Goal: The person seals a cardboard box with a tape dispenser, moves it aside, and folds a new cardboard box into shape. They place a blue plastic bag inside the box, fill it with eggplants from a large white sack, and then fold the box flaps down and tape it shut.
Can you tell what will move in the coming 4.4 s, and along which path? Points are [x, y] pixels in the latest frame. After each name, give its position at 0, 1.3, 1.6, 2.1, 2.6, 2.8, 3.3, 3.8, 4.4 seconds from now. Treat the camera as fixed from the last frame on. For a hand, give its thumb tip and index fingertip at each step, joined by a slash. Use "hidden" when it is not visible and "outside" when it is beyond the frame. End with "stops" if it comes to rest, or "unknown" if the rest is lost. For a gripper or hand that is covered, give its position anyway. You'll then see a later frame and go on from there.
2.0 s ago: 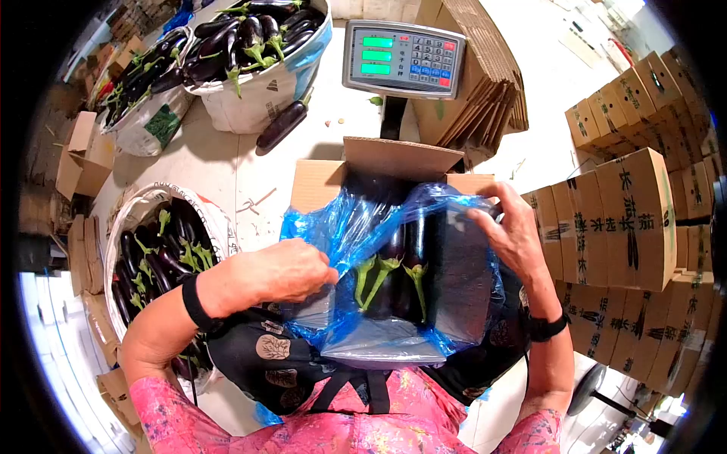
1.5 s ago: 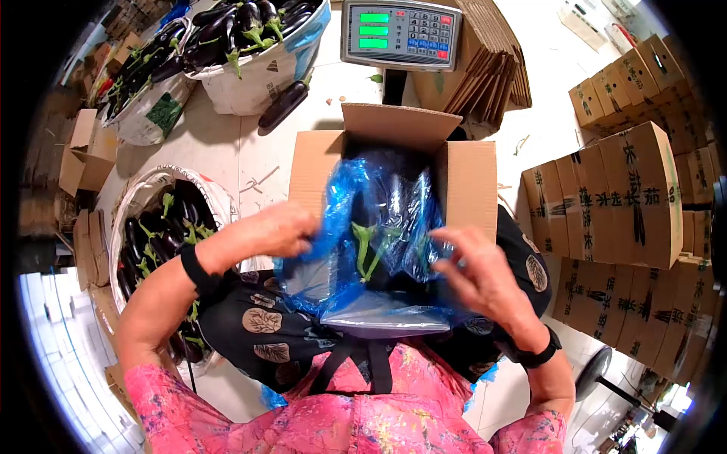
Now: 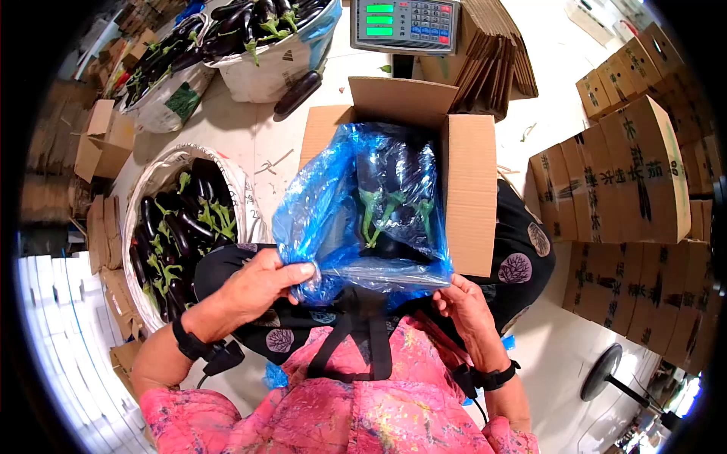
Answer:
blue plastic liner bag: [366, 218] [379, 173] [394, 163] [393, 185] [391, 183] [385, 177] [389, 175] [398, 185] [390, 184]
left hand: [311, 265]/[319, 275] [357, 224]/[360, 220] [375, 255]/[394, 242] [372, 148]/[389, 112] [386, 238]/[380, 235] [437, 202]/[440, 193] [421, 248]/[431, 236] [412, 182]/[423, 177] [399, 182]/[407, 175]
right hand: [441, 288]/[436, 288] [427, 251]/[440, 205] [379, 233]/[368, 217] [419, 211]/[410, 200] [420, 165]/[414, 157] [397, 170]/[393, 167] [393, 190]/[380, 190] [397, 225]/[393, 216] [425, 168]/[414, 154]

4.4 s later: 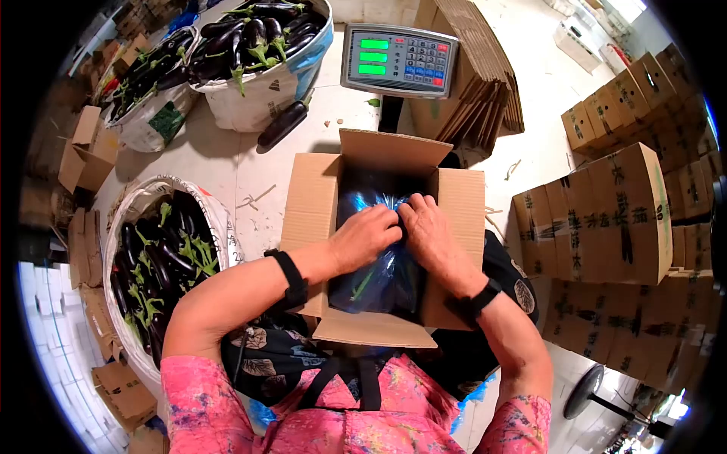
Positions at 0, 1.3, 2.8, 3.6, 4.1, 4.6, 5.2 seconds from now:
cardboard box: [384, 241] [379, 248] [358, 239] [378, 240] [374, 237] stops
blue plastic liner bag: [378, 244] [374, 260] [374, 260] hidden hidden hidden hidden
left hand: [386, 240]/[395, 233] [375, 234]/[376, 202] [311, 181]/[302, 151] [390, 210]/[390, 166] [388, 192]/[389, 158] [387, 188]/[387, 153] [387, 183]/[395, 155]
right hand: [412, 224]/[402, 210] [390, 308]/[396, 263] [385, 280]/[417, 237] [385, 278]/[415, 235] [379, 274]/[410, 234] [430, 290]/[436, 255] [508, 286]/[518, 272]

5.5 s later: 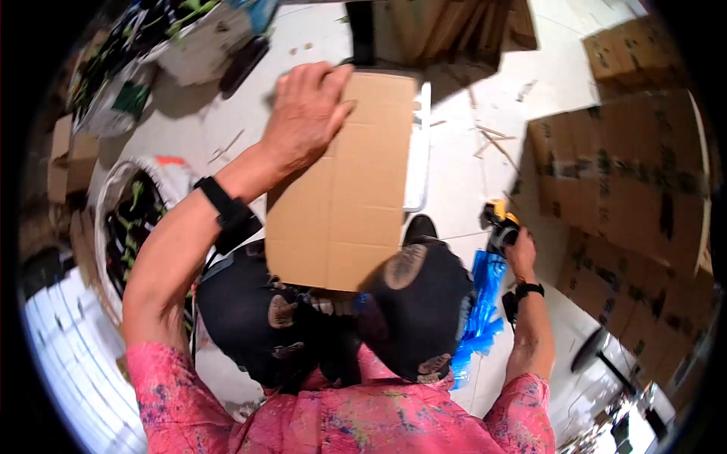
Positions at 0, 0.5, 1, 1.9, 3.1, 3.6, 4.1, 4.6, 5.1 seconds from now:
cardboard box: [338, 182] [346, 187] [350, 176] [350, 181] [350, 181] [358, 174] [357, 173] [326, 172] [329, 172]
yellow tape dispenser: [500, 227] [494, 230] [541, 156] [336, 130] [300, 174] [307, 171] [306, 171] [317, 175] [315, 172]
left hand: [348, 105]/[348, 70] [343, 108]/[341, 71] [343, 111]/[335, 70] [253, 87]/[281, 122] [245, 160]/[248, 172] [300, 168]/[300, 169] [297, 136]/[300, 129] [340, 102]/[328, 60] [344, 106]/[342, 67]
right hand: [511, 245]/[520, 233] [501, 238]/[514, 232] [542, 179]/[544, 134] [365, 186]/[382, 100] [337, 200]/[330, 137] [351, 203]/[334, 138] [346, 201]/[334, 136] [356, 209]/[337, 138] [357, 209]/[333, 138]

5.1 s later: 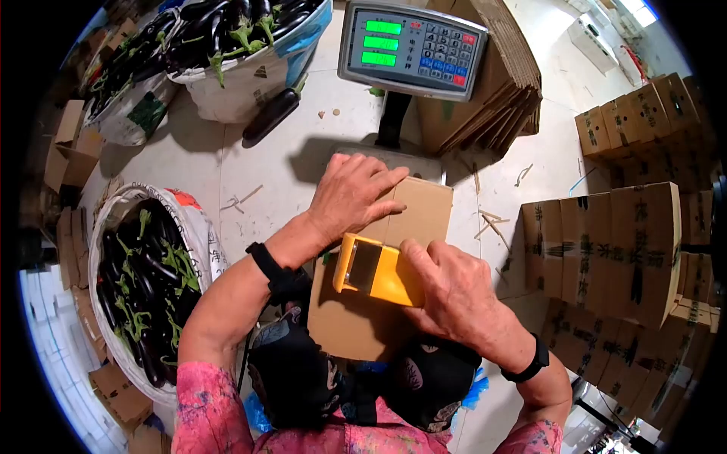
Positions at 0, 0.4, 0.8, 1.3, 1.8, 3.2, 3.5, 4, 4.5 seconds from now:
cardboard box: [378, 263] [375, 269] [377, 267] [378, 262] [383, 244] [360, 234] [372, 239] [373, 241] [357, 237]
yellow tape dispenser: [381, 270] [414, 281] [473, 289] [455, 285] [409, 253] [428, 265] [444, 279] [390, 239] [364, 236]
left hand: [398, 208]/[401, 171] [396, 206]/[403, 174] [395, 208]/[402, 176] [335, 206]/[354, 211] [320, 183]/[331, 190] [320, 171]/[323, 179] [333, 185]/[350, 193] [330, 171]/[337, 169] [340, 167]/[328, 148]
right hand: [411, 303]/[407, 250] [447, 308]/[446, 261] [480, 301]/[486, 273] [459, 295]/[466, 270] [436, 285]/[451, 252] [433, 279]/[443, 255] [442, 288]/[454, 267] [416, 271]/[436, 240] [393, 271]/[412, 231]

